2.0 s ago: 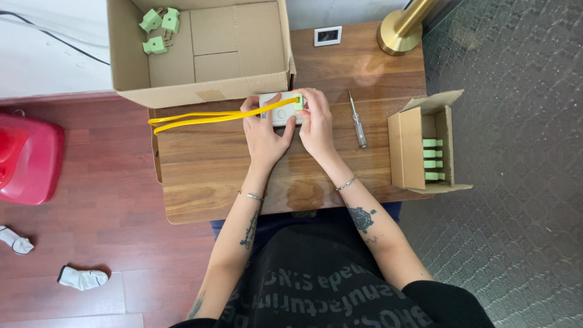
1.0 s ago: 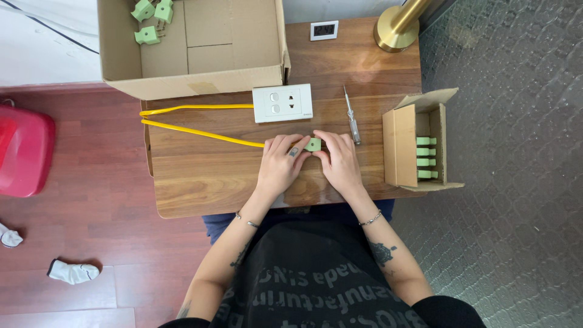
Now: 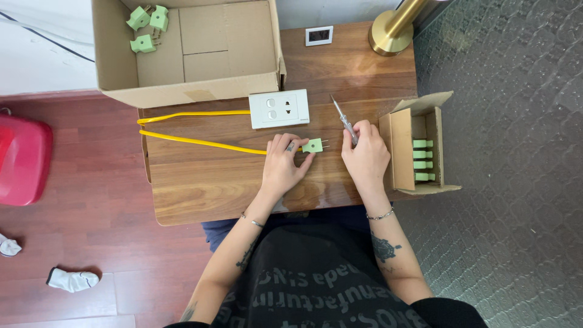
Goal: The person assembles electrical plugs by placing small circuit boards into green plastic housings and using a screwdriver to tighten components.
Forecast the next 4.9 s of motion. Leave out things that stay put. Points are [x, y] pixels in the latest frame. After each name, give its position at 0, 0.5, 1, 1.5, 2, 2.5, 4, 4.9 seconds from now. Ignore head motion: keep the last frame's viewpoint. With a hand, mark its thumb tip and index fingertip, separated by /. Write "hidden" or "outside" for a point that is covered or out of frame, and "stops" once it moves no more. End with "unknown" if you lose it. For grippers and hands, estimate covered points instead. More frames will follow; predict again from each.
clear-handled screwdriver: [345, 121] [343, 133] [325, 137] [323, 137] [323, 136] [323, 136] [321, 143] [319, 141]
right hand: [345, 133]/[356, 133] [338, 129]/[343, 125] [319, 136]/[323, 131] [317, 136]/[322, 131] [317, 135]/[322, 131] [317, 135]/[322, 131] [310, 147]/[320, 140] [317, 142]/[317, 136]

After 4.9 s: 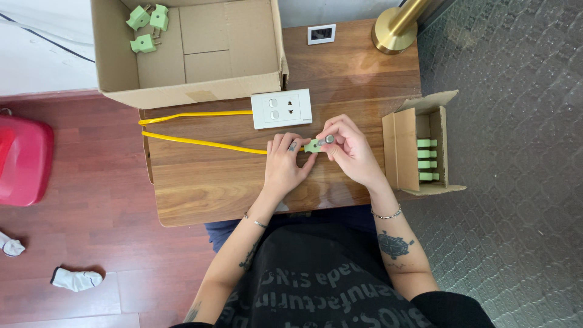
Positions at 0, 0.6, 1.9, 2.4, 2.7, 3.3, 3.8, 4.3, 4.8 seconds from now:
right hand: [321, 143]/[321, 137] [310, 152]/[320, 142] [327, 138]/[311, 130] [314, 148]/[319, 141] [328, 138]/[312, 139] [313, 152]/[317, 144] [313, 155]/[314, 138] [317, 147]/[317, 142] [312, 154]/[321, 141]

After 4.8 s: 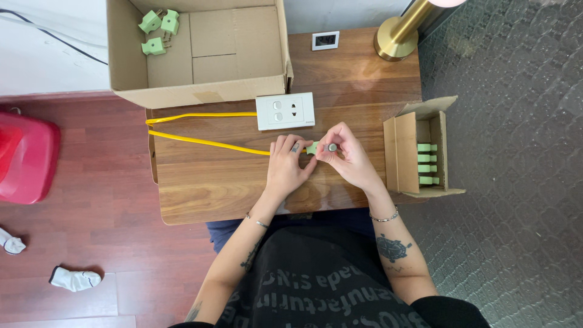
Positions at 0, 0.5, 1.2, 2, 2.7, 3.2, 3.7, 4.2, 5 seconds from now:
green plug housing base: [313, 149] [316, 148] [318, 148] [318, 149] [319, 150] [317, 160] stops
green plug housing cover: [313, 148] [316, 147] [318, 147] [318, 148] [318, 149] [317, 159] [316, 156] [316, 155] [328, 137]
clear-handled screwdriver: [326, 148] [327, 141] [357, 131] [348, 122] stops
small metal plug prong: hidden hidden [331, 143] [331, 144] [331, 145] [330, 156] stops
small metal plug prong: hidden hidden [331, 149] [331, 150] [331, 151] [331, 161] stops
left hand: [313, 158]/[311, 145] [314, 157]/[311, 145] [315, 157]/[311, 145] [316, 159]/[313, 145] [317, 159]/[314, 146] [315, 170]/[313, 157] [312, 166]/[311, 151] [301, 160]/[301, 159] [301, 160]/[302, 160]
right hand: [314, 153]/[323, 141] [323, 143]/[319, 136] [355, 134]/[358, 133] [348, 140]/[343, 128] [339, 145]/[331, 140] [336, 149]/[329, 142] [317, 163]/[317, 150] [317, 162]/[318, 147] [331, 143]/[334, 129]

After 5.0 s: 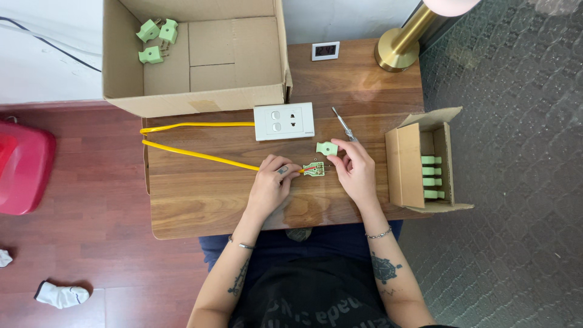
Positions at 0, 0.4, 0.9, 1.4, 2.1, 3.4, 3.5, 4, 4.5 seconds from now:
small metal plug prong: [326, 166] [326, 165] [326, 165] [327, 166] [325, 164] [330, 156] stops
right hand: [330, 155]/[333, 140] [331, 154]/[325, 144] [331, 155]/[324, 150] [336, 151]/[331, 148] [331, 162]/[327, 160] [338, 156]/[337, 158] [338, 155]/[337, 158] [338, 155]/[337, 156] [328, 170]/[328, 171]

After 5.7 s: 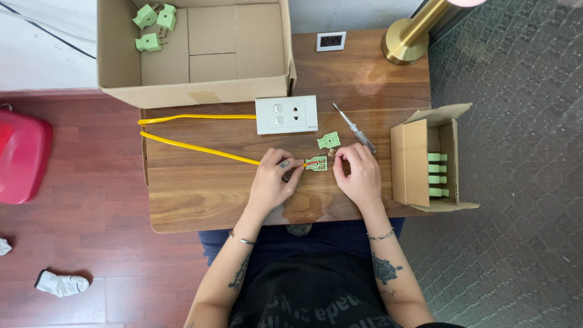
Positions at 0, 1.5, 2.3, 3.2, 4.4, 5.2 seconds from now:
small metal plug prong: [332, 155] [328, 155] [328, 155] [331, 155] [325, 162] [322, 164]
left hand: [300, 167]/[302, 164] [281, 156]/[284, 153] [283, 149]/[283, 140] [314, 169]/[314, 153] [315, 169]/[313, 155] [419, 281]/[410, 266]
right hand: [339, 157]/[338, 158] [321, 169]/[324, 158] [321, 169]/[323, 158] [336, 158]/[335, 156] [327, 165]/[326, 164] [320, 165]/[322, 157]

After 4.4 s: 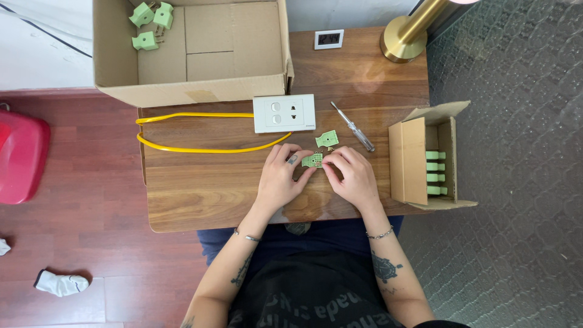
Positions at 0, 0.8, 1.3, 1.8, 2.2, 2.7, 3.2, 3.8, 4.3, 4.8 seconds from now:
left hand: [313, 168]/[311, 153] [417, 279]/[409, 264] [429, 297]/[417, 280] [427, 297]/[418, 282] [423, 295]/[412, 283] [395, 237]/[380, 232] [314, 164]/[309, 146] [311, 166]/[309, 151] stops
right hand: [325, 164]/[324, 163] [318, 164]/[321, 156] [318, 164]/[320, 155] [319, 163]/[320, 155] [318, 162]/[320, 154] [319, 166]/[319, 156] [340, 150]/[337, 149] [336, 151]/[335, 152] [326, 155]/[327, 157] [328, 154]/[327, 156]

